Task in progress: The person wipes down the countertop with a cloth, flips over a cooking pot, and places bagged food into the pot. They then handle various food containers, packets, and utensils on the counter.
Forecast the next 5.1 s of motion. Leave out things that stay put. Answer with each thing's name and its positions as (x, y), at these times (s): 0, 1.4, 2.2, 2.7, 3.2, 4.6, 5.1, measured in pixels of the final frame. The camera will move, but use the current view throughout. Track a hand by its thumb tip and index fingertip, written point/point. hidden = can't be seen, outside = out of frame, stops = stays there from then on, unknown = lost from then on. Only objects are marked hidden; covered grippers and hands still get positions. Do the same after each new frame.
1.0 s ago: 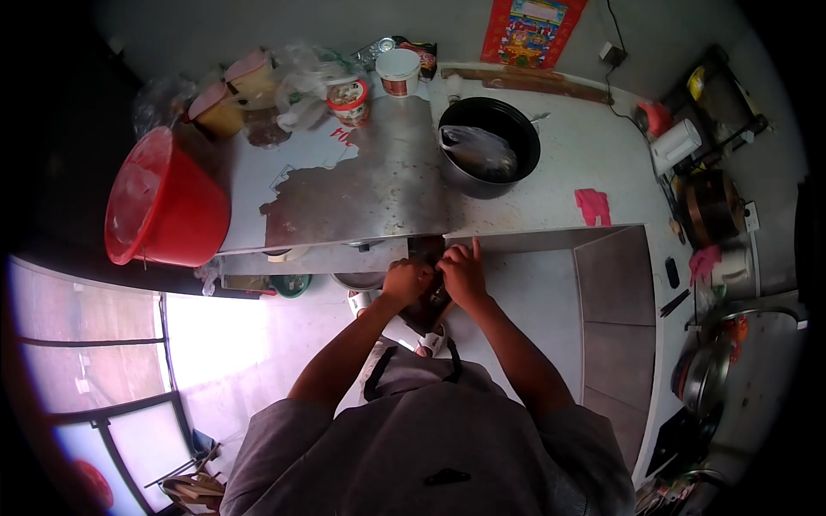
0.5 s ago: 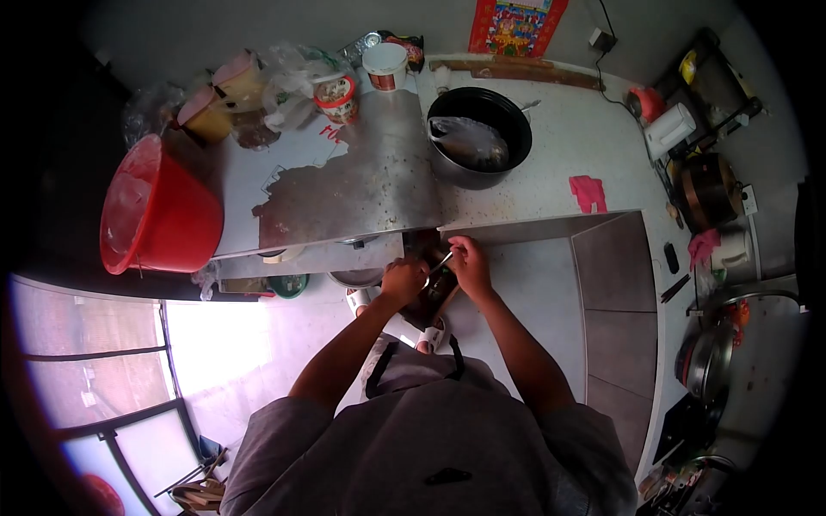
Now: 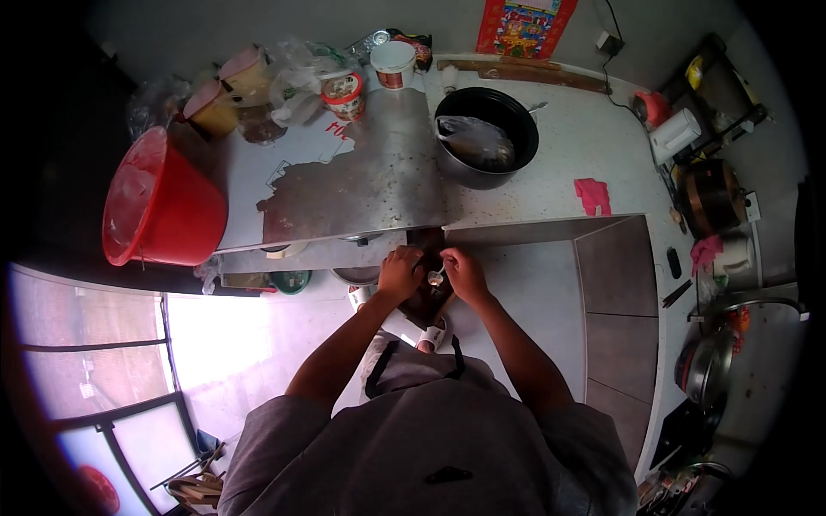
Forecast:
small metal spoon: (439, 272) (468, 240) (573, 172) (543, 131) (536, 123) stops
left hand: (419, 270)/(419, 253) (458, 245)/(464, 240) (565, 209)/(569, 180) (551, 187)/(543, 159) (559, 164)/(545, 141) unknown
right hand: (446, 259)/(445, 253) (478, 240)/(477, 239) (586, 181)/(581, 180) (558, 140)/(553, 137) (558, 133)/(555, 124) unknown

